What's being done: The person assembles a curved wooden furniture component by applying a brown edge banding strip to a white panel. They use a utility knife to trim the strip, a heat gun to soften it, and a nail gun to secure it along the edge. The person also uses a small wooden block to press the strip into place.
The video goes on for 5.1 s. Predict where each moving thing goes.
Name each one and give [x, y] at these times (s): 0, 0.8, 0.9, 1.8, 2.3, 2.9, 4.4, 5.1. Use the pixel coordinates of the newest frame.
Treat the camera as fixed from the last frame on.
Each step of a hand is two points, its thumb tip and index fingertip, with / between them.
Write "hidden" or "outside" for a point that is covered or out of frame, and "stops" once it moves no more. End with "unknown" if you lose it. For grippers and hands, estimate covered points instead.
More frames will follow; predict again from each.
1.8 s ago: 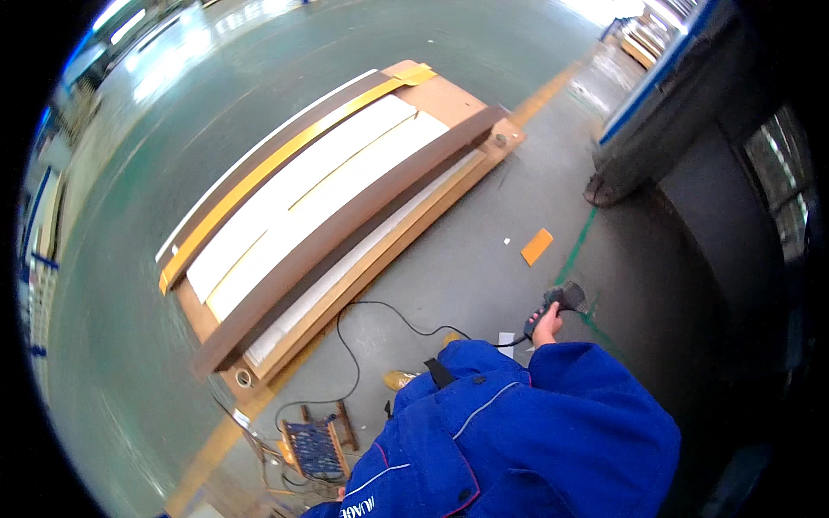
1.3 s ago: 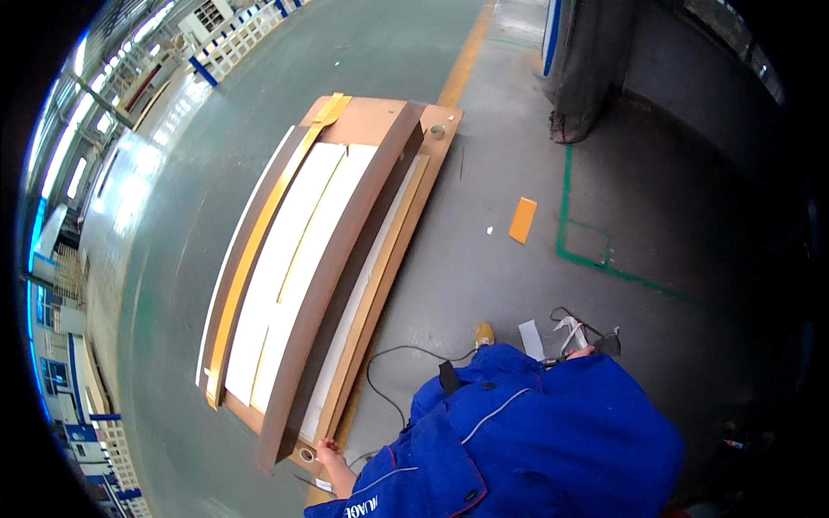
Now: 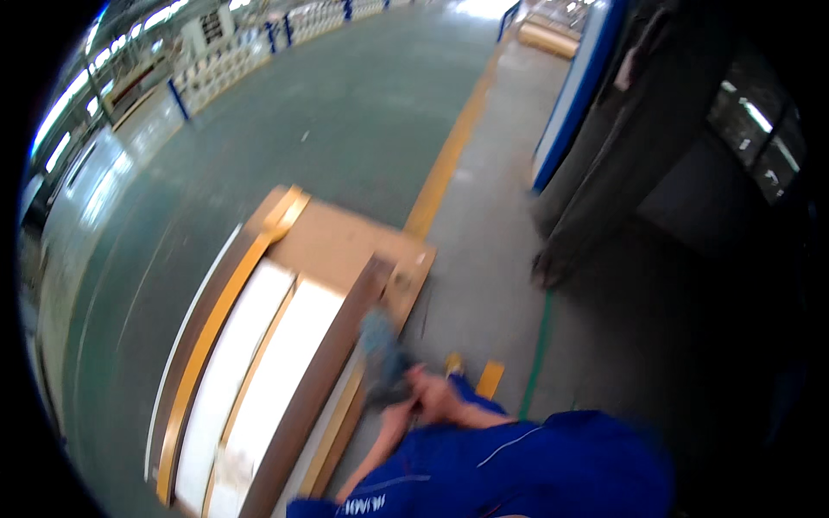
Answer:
blue heat gun: [385, 363] [326, 497] [361, 497] [528, 398] [540, 416] [509, 504] hidden hidden
small wooden block: hidden [368, 274] [368, 274] [370, 283] hidden hidden outside hidden
left hand: [420, 400]/[412, 386] [329, 475]/[336, 473] [360, 480]/[369, 476] [522, 393]/[524, 388] [529, 409]/[532, 405] [490, 500]/[491, 495] unknown
right hand: [411, 400]/[407, 378] [463, 272]/[468, 272] [442, 273]/[445, 272] [381, 277]/[372, 276] [432, 211]/[428, 211] [374, 304]/[369, 304] outside unknown

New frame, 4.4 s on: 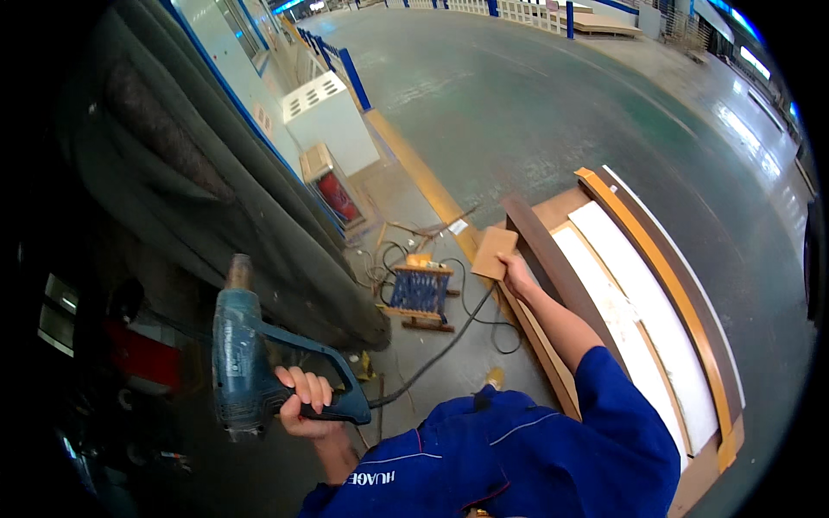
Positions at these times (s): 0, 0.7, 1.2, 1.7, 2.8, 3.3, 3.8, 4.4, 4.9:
blue heat gun: [246, 363] [303, 187] [290, 156] [393, 119] [631, 275] [703, 404] [656, 495] [569, 452] [562, 486]
small wooden block: [494, 253] [388, 122] [474, 295] outside outside outside outside outside outside
left hand: [292, 398]/[288, 382] [329, 221]/[329, 211] [322, 178]/[326, 172] [428, 150]/[427, 144] [636, 310]/[634, 302] [684, 416]/[685, 410] [644, 488]/[636, 494] [556, 483]/[552, 468] [554, 510]/[546, 499]
right hand: [498, 252]/[492, 251] [389, 120]/[395, 127] [477, 296]/[477, 298] outside outside outside outside outside outside

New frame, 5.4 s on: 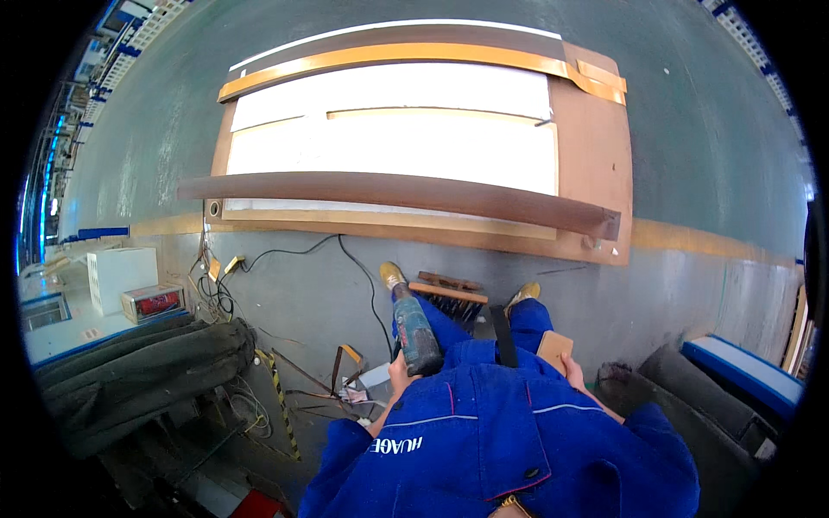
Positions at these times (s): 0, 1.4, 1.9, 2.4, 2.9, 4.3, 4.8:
blue heat gun: [414, 334] [457, 247] [552, 245] [570, 243] [578, 233] [559, 237] [553, 236]
small wooden block: [554, 352] [505, 252] [607, 259] [632, 258] [636, 233] [609, 220] [602, 212]
left hand: [420, 367]/[407, 351] [461, 284]/[458, 268] [546, 277]/[545, 269] [567, 272]/[566, 265] [574, 262]/[574, 255] [561, 266]/[560, 259] [556, 267]/[554, 260]
right hand: [564, 352]/[550, 356] [501, 254]/[500, 255] [607, 266]/[605, 256] [632, 265]/[633, 256] [638, 242]/[642, 237] [623, 230]/[621, 224] [615, 222]/[613, 215]

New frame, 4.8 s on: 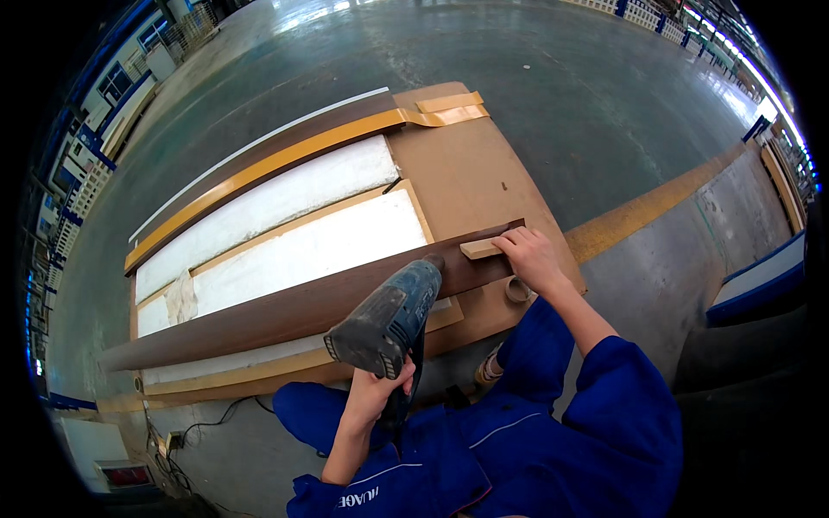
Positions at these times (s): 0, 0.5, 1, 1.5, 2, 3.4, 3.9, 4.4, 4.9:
blue heat gun: [386, 320] [383, 326] [377, 339] [365, 348] [332, 358] [378, 361] [380, 358] [372, 352] [385, 354]
small wooden block: [482, 249] [475, 253] [475, 248] [475, 247] [424, 264] [456, 251] [479, 240] [495, 235] [580, 281]
left hand: [414, 366]/[409, 357] [408, 372]/[403, 372] [402, 386]/[395, 372] [392, 393]/[385, 381] [366, 404]/[358, 389] [396, 405]/[389, 396] [396, 403]/[388, 385] [394, 402]/[388, 382] [403, 405]/[396, 380]
right hand: [510, 250]/[500, 243] [496, 246]/[489, 238] [494, 250]/[471, 211] [492, 248]/[473, 223] [442, 264]/[434, 254] [472, 252]/[466, 239] [497, 242]/[484, 230] [509, 238]/[496, 224] [585, 282]/[584, 275]

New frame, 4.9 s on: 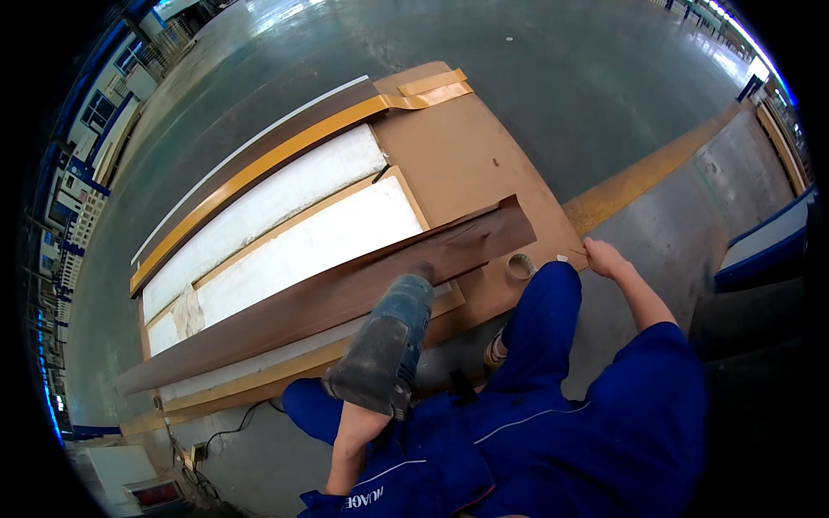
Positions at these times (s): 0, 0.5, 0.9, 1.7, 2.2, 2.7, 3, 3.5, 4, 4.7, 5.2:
blue heat gun: [383, 346] [376, 362] [360, 360] [354, 356] [347, 362] [348, 362] [356, 361] [371, 353] [367, 351] [341, 372] [356, 391]
small wooden block: [582, 254] [557, 259] [550, 264] [547, 249] [547, 249] [547, 249] [547, 249] [547, 249] [547, 249] [547, 249] [552, 262]
long brown veneer strip: [317, 302] [317, 302] [317, 302] [331, 311] [331, 306] [332, 307] [332, 307] [334, 306] [331, 308] [318, 305] [318, 305]
left hand: [405, 396]/[397, 372] [394, 417]/[373, 376] [383, 407]/[361, 370] [387, 406]/[369, 374] [379, 411]/[371, 386] [380, 411]/[370, 385] [388, 411]/[378, 388] [401, 405]/[391, 384] [401, 400]/[390, 378] [378, 417]/[366, 394] [393, 438]/[381, 422]
right hand: [586, 254]/[586, 247] [559, 267]/[565, 251] [558, 265]/[561, 254] [469, 270]/[474, 281] [472, 257]/[470, 259] [472, 262]/[470, 266] [471, 273]/[469, 280] [472, 267]/[470, 274] [467, 272]/[467, 282] [561, 249]/[555, 251] [554, 279]/[566, 262]

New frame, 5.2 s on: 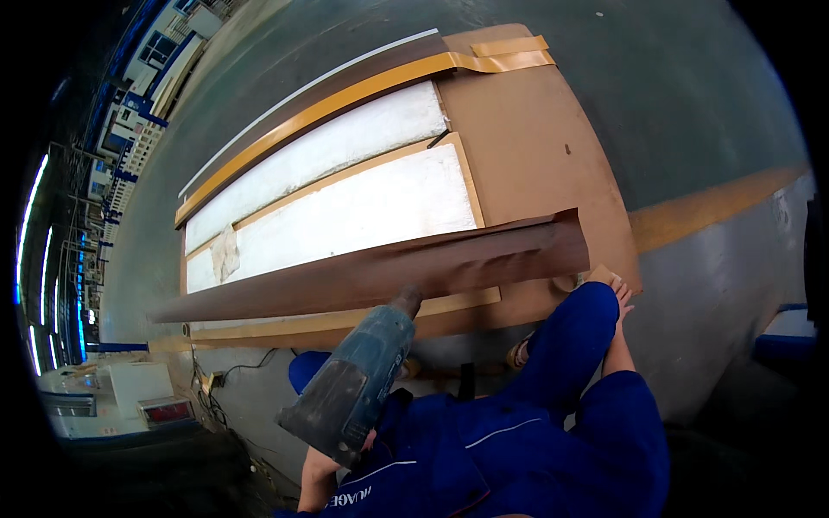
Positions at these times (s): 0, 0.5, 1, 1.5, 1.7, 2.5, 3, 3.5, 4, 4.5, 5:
blue heat gun: [350, 382] [361, 378] [344, 383] [344, 381] [350, 376] [365, 375] [331, 382] [335, 379] [347, 378] [350, 375] [356, 372]
small wooden block: [602, 277] [650, 246] [503, 262] [487, 256] [485, 254] [484, 248] [445, 261] [426, 258] [434, 256] [463, 240] [488, 240]
left hand: [372, 435]/[365, 417] [380, 432]/[373, 413] [368, 432]/[364, 416] [365, 428]/[362, 416] [370, 425]/[366, 414] [377, 426]/[375, 398] [354, 425]/[349, 411] [356, 422]/[350, 408] [362, 419]/[355, 407] [366, 418]/[359, 406] [371, 419]/[367, 407]
right hand: [600, 294]/[617, 279] [643, 264]/[650, 246] [552, 254]/[541, 247] [541, 249]/[526, 235] [531, 244]/[511, 214] [523, 241]/[508, 209] [486, 250]/[471, 238] [473, 249]/[459, 237] [474, 251]/[456, 206] [503, 235]/[479, 200] [524, 232]/[506, 198]

